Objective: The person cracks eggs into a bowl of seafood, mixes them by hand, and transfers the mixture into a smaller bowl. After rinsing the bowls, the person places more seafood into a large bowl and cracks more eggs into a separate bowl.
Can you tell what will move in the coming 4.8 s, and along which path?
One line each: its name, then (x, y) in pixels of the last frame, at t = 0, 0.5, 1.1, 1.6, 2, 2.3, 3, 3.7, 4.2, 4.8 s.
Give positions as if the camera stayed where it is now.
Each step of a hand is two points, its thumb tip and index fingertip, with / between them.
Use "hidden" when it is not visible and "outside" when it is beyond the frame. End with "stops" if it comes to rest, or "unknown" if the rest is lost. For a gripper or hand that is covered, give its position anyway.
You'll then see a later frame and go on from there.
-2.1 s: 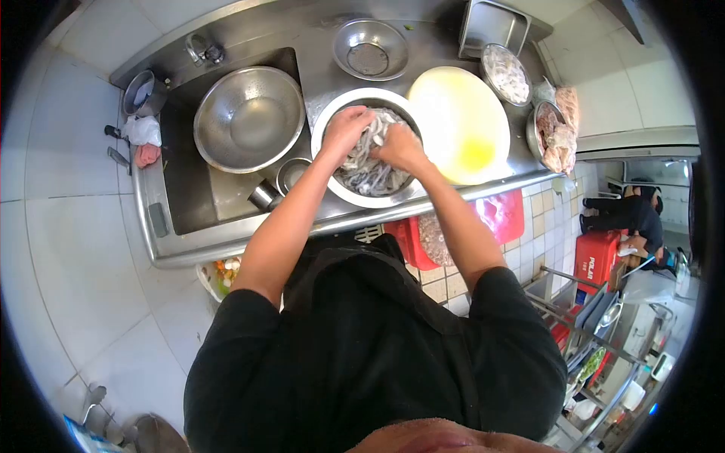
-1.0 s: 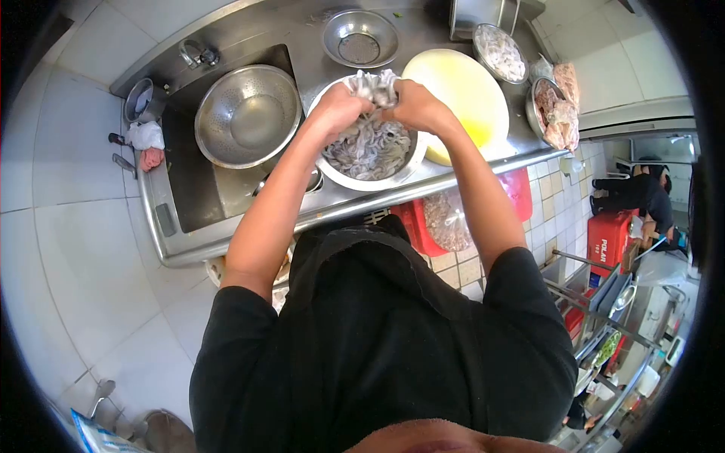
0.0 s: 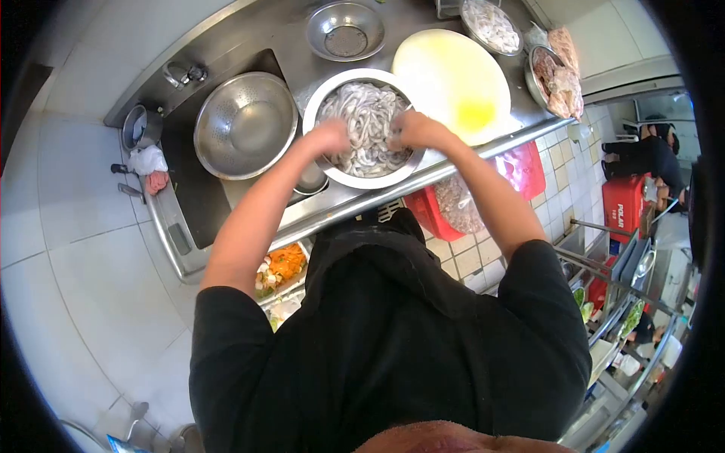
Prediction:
left hand: (343, 153)/(341, 145) (367, 120)/(369, 124) (363, 150)/(357, 148) (352, 163)/(340, 150) (367, 131)/(365, 128) (362, 104)/(358, 90) (365, 121)/(358, 112) (361, 142)/(361, 144) (348, 147)/(344, 146) (358, 133)/(360, 130)
right hand: (391, 145)/(395, 134) (367, 137)/(361, 135) (369, 169)/(377, 164) (395, 150)/(397, 132) (366, 149)/(370, 145) (374, 117)/(380, 110) (372, 114)/(363, 120) (370, 162)/(373, 158) (393, 143)/(393, 111) (373, 130)/(364, 132)

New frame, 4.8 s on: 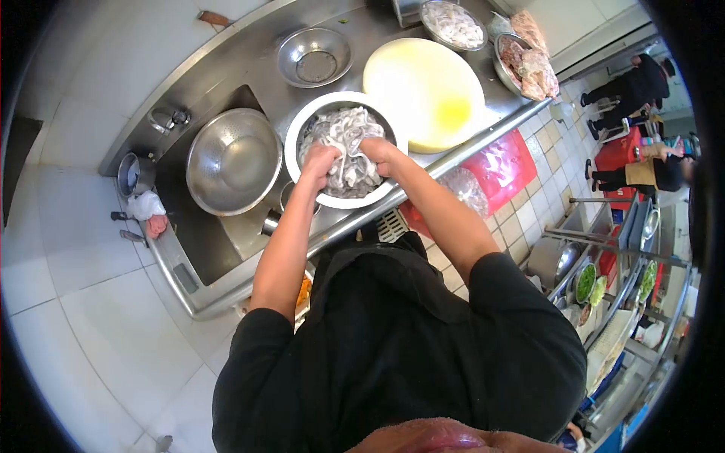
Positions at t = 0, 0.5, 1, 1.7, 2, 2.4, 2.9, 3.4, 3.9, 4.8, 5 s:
large wide-rimmed steel mixing bowl: (346, 149) (346, 149) (346, 149) (346, 149) (346, 149) (346, 149) (346, 149) (349, 146) (446, 213) (590, 252) (604, 243)
heap of grey-white raw squid strips: (347, 149) (342, 141) (343, 148) (347, 152) (345, 149) (345, 153) (344, 151) (350, 147) (447, 214) (591, 254) (605, 244)
left hand: (338, 154)/(340, 150) (331, 119)/(332, 104) (351, 166)/(342, 162) (315, 151)/(316, 152) (352, 172)/(344, 163) (319, 164)/(316, 150) (327, 164)/(334, 152) (303, 126)/(298, 117) (394, 187)/(393, 172) (584, 218)/(584, 215) (602, 212)/(600, 209)
right hand: (352, 148)/(345, 152) (355, 121)/(352, 109) (354, 150)/(359, 135) (346, 132)/(339, 115) (350, 143)/(361, 132) (340, 128)/(336, 112) (368, 144)/(371, 132) (395, 168)/(392, 165) (499, 234)/(488, 233) (609, 278)/(593, 276) (620, 266)/(605, 266)

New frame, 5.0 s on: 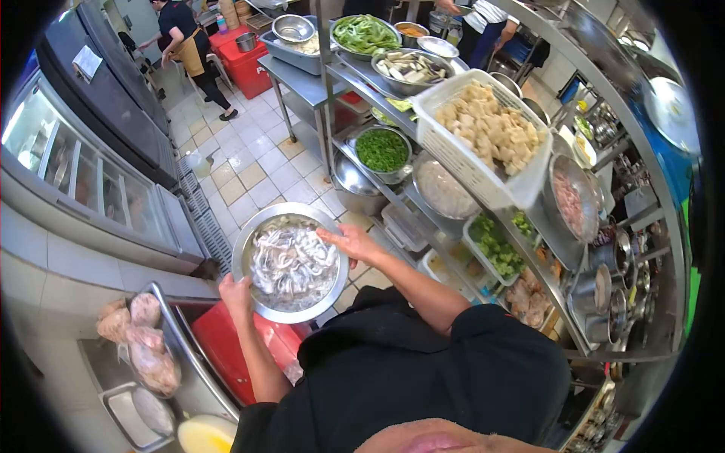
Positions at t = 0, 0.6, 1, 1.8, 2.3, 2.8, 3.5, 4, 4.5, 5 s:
large wide-rimmed steel mixing bowl: (290, 263) (212, 133) (201, 86) (231, 30) (268, 5) (297, 5) (326, 13) (326, 16) (327, 15) (339, 22)
heap of grey-white raw squid strips: (291, 264) (215, 138) (203, 92) (232, 36) (267, 13) (296, 12) (325, 19) (325, 25) (325, 24) (336, 28)
left hand: (246, 280)/(244, 275) (185, 162)/(185, 161) (179, 104)/(180, 104) (215, 40)/(216, 40) (256, 12)/(258, 12) (290, 10)/(291, 11) (327, 16)/(328, 17) (328, 18)/(330, 19) (328, 18)/(330, 19) (344, 25)/(343, 25)
right hand: (319, 233)/(330, 243) (229, 108)/(239, 120) (218, 75)/(226, 82) (244, 28)/(248, 35) (278, 8)/(280, 16) (301, 8)/(303, 16) (323, 17)/(321, 25) (335, 44)/(335, 47) (348, 38)/(349, 39) (336, 20)/(337, 24)

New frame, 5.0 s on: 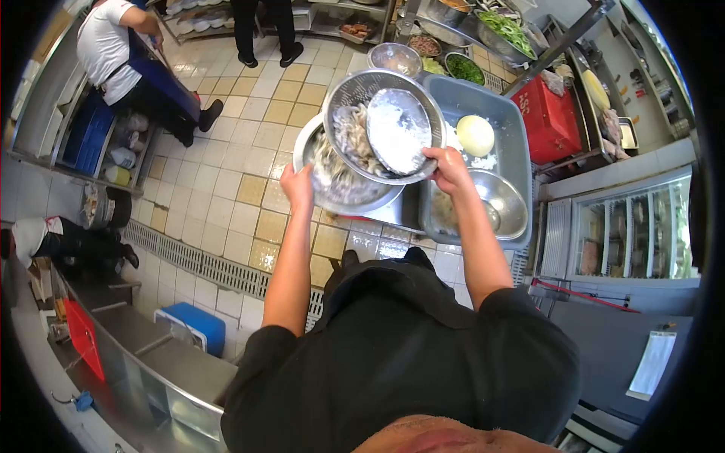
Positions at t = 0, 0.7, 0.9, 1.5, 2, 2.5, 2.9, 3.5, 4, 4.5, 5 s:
large wide-rimmed steel mixing bowl: (349, 164) (398, 133) stops
perforated steel colander of seafood: (384, 126) (406, 129) stops
left hand: (310, 163)/(305, 169) (301, 192)/(299, 193) (349, 187)/(345, 188) (559, 201)/(557, 195) (578, 272)/(579, 267) (566, 240)/(564, 231) (580, 194)/(578, 186) (611, 70)/(607, 65) outside outside outside
right hand: (424, 148)/(420, 148) (473, 188)/(468, 176) (562, 227)/(556, 216) (576, 301)/(572, 298) (558, 351)/(554, 350) (557, 319)/(553, 317) (568, 276)/(565, 277) (581, 196)/(578, 197) (582, 151)/(578, 153) (582, 143)/(578, 145) (580, 112)/(577, 113)

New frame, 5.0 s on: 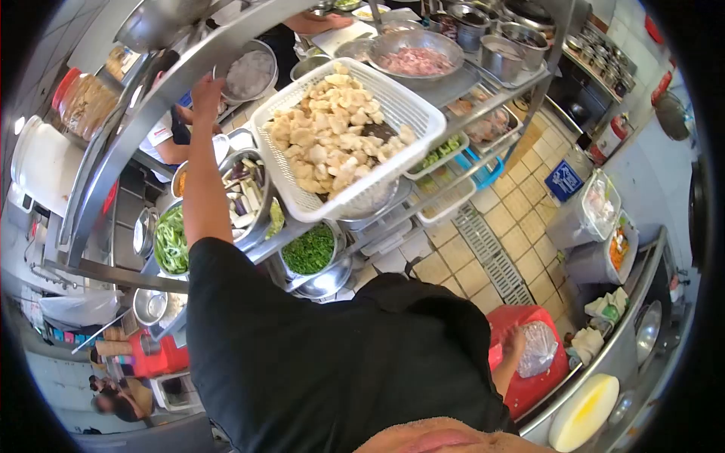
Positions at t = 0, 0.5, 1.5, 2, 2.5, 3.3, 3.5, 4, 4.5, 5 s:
small straight-sided steel pot: (246, 71) (501, 122) (613, 329) (615, 360) (604, 375) stops
clump of white seafood pieces: (249, 74) (523, 135) (617, 328) (618, 359) (610, 373) stops
small steel strainer bowl with mesh bottom: (648, 332) (648, 332) (648, 332) (648, 332) (648, 332) (589, 422) (597, 414) (619, 368) (620, 353) (628, 358)
left hand: (223, 84)/(225, 81) (484, 110)/(481, 102) (632, 288)/(629, 286) (644, 331)/(642, 332) (654, 327)/(651, 327) (645, 369)/(643, 369) (642, 369)/(642, 366) (645, 360)/(641, 362) (644, 349)/(640, 352) (650, 355)/(647, 369)
right hand: (518, 323)/(513, 323) (547, 244)/(541, 239) (613, 329)/(613, 326) (620, 354)/(615, 357) (608, 374)/(599, 379) (600, 411)/(597, 408) (609, 403)/(606, 402) (635, 369)/(631, 367) (636, 363)/(628, 364) (631, 374)/(626, 378)

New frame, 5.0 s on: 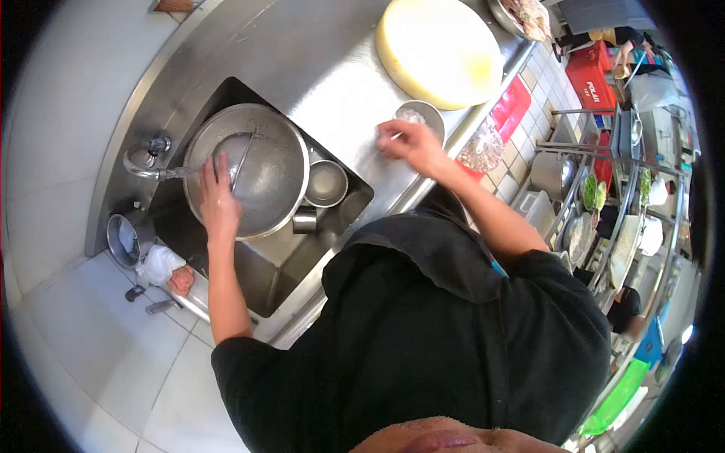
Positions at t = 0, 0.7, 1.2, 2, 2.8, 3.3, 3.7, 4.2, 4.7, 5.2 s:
small straight-sided steel pot: (419, 123) (389, 113) (282, 112) (210, 174) (233, 107) (375, 81) (448, 45) (430, 36) (451, 30) (451, 30)
clump of white seafood pieces: (411, 118) (384, 108) (328, 157) (244, 242) (226, 170) (237, 145) (288, 89) (295, 65) stops
small steel strainer bowl with mesh bottom: (234, 162) (313, 134) (279, 145) (242, 252) (223, 179) (230, 145) (281, 88) (289, 68) (292, 59) (292, 59)
chrome swivel faucet: (145, 163) (145, 163) (145, 163) (145, 163) (145, 163) (145, 163) (145, 163) (145, 163) (147, 163) (150, 141)
left hand: (225, 190)/(223, 154) (298, 170)/(289, 157) (277, 171)/(262, 156) (257, 279)/(235, 272) (237, 212)/(216, 204) (238, 187)/(221, 177) (273, 131)/(254, 119) (279, 102)/(263, 102) (152, 185)/(150, 181) (185, 106)/(192, 102)
right hand: (385, 142)/(382, 130) (407, 134)/(400, 120) (315, 117)/(302, 66) (229, 176)/(225, 174) (275, 103)/(254, 63) (407, 95)/(408, 59) (465, 55)/(459, 45) (449, 49)/(443, 37) (488, 29)/(492, 20) (345, 70)/(349, 62)

